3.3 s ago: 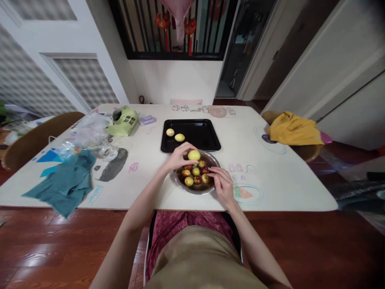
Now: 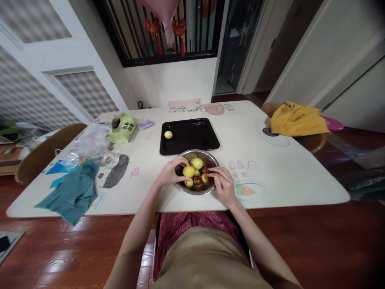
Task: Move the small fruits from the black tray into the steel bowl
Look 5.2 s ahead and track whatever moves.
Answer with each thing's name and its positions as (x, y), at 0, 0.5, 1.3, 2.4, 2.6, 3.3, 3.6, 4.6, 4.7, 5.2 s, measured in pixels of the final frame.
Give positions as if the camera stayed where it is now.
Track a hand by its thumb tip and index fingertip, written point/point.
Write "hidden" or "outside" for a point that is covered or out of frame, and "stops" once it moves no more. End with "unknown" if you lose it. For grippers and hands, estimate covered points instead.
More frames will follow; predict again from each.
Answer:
pale yellow lemon: (168, 135) (168, 135) (168, 135) (169, 135) (169, 135) (183, 143) (196, 161) (202, 172) stops
left hand: (192, 180)/(189, 168) (193, 182)/(190, 170) (190, 172)/(187, 164) (168, 140)/(173, 134) (167, 140)/(172, 135) (185, 149)/(183, 141) (198, 172)/(198, 159) (196, 168)/(202, 164) stops
right hand: (215, 176)/(206, 176) (215, 175)/(206, 177) (215, 176)/(206, 177) (215, 176)/(206, 176) (215, 175)/(207, 176) (213, 175)/(206, 171) (202, 173)/(196, 163) (202, 177)/(202, 167) (203, 177)/(202, 167) (202, 174)/(202, 162)

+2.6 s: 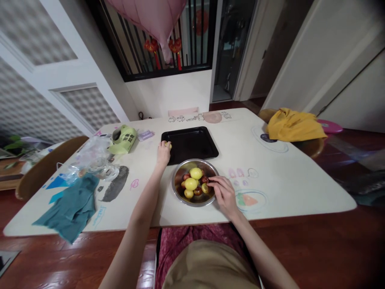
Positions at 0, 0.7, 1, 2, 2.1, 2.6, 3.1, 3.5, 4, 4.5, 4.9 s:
pale yellow lemon: (168, 145) (181, 153) (194, 172) (202, 183) stops
left hand: (167, 149)/(172, 144) (183, 159)/(181, 151) (197, 183)/(196, 169) (195, 178)/(201, 174) (195, 179)/(201, 175) (196, 178)/(202, 176) (195, 177)/(202, 174) (185, 165)/(189, 165) (182, 163)/(187, 164) (182, 163)/(187, 164) (179, 162)/(184, 162)
right hand: (215, 185)/(207, 186) (213, 186)/(206, 181) (202, 184)/(194, 174) (202, 187)/(201, 177) (202, 187)/(201, 176) (202, 184)/(202, 172) (202, 186)/(203, 173) (208, 187)/(209, 174) (212, 185)/(211, 178) (215, 186)/(213, 178) (219, 183)/(218, 177)

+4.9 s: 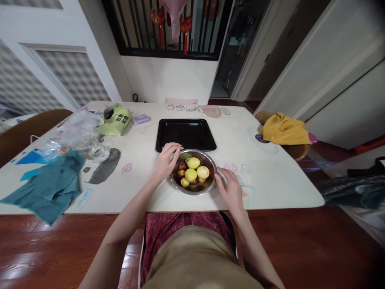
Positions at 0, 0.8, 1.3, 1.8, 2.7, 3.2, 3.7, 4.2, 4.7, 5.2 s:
steel bowl: (193, 172) (195, 173) (193, 145) (187, 133) (194, 125) (203, 124) (193, 180) (195, 172) (193, 170) (193, 170)
yellow lemon: (194, 163) (194, 163) (191, 138) (178, 131) (165, 139) stops
yellow lemon: (191, 174) (190, 175) (191, 148) (182, 137) (177, 142) stops
pale yellow lemon: (203, 172) (202, 172) (201, 143) (187, 129) (173, 138) stops
left hand: (179, 150)/(184, 150) (195, 186)/(200, 158) (196, 156)/(195, 134) (182, 147)/(180, 133) (183, 151)/(184, 142) (183, 151)/(183, 141) (174, 139)/(180, 141) (178, 141)/(183, 144) unknown
right hand: (216, 174)/(215, 169) (208, 175)/(205, 175) (208, 144)/(204, 146) (197, 128)/(196, 134) (202, 118)/(201, 118) (213, 115)/(212, 115) (200, 162)/(203, 162) (200, 151)/(200, 150) (183, 166)/(183, 161) unknown

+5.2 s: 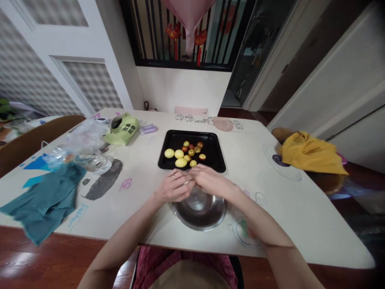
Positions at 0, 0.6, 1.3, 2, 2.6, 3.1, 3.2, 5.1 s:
yellow-brown jujube: (202, 157) (202, 158) (191, 186) stops
left hand: (190, 187)/(194, 186) (184, 187)/(185, 188) (181, 183)/(181, 185) (180, 181)/(181, 184) (180, 180)/(182, 184) (180, 180)/(182, 184) (180, 181)/(182, 184) (216, 184)/(218, 184)

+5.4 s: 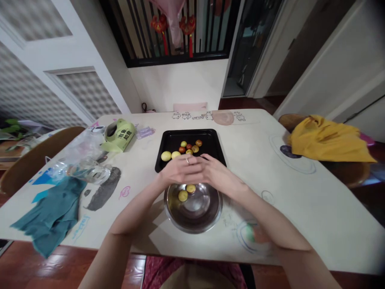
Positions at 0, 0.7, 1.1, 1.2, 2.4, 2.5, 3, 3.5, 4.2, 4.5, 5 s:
dark red jujube: (182, 150) (183, 149) (182, 149) (182, 148) (187, 174) (191, 175) (200, 189) stops
left hand: (205, 179)/(204, 175) (185, 154)/(185, 149) (184, 152)/(186, 148) (184, 152)/(187, 146) (187, 183)/(187, 174) (187, 184)/(189, 178) (185, 194)/(192, 195) (187, 197)/(193, 197) (187, 194)/(193, 195) stops
right hand: (195, 171)/(189, 172) (203, 161)/(197, 160) (202, 160)/(197, 159) (202, 160)/(197, 159) (184, 180)/(185, 174) (190, 181)/(189, 176) (204, 193)/(199, 194) (200, 185)/(197, 182) (205, 153)/(195, 143) stops

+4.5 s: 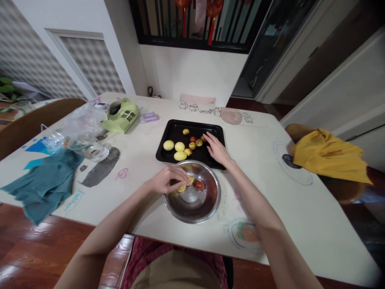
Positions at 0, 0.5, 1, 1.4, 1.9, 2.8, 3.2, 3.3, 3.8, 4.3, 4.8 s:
brown mottled jujube: (203, 138) (203, 138) (203, 137) (205, 139) (207, 142) (196, 170) (188, 192) (185, 199) (180, 202) stops
yellow-brown mottled jujube: (199, 142) (199, 142) (199, 142) (199, 142) (199, 142) (199, 142) (199, 142) (199, 142) (199, 142) (200, 145) (204, 150)
left hand: (188, 185)/(192, 188) (188, 185)/(192, 188) (188, 185)/(191, 188) (188, 184)/(191, 188) (188, 185)/(191, 189) (181, 176)/(181, 184) stops
right hand: (208, 147)/(202, 137) (209, 148)/(200, 135) (209, 146)/(201, 139) (210, 146)/(199, 134) (207, 147)/(202, 141) (189, 199)/(183, 203) (190, 199)/(184, 201) (193, 193)/(186, 193) (204, 150)/(196, 140) (203, 151)/(196, 144) (206, 155)/(199, 148)

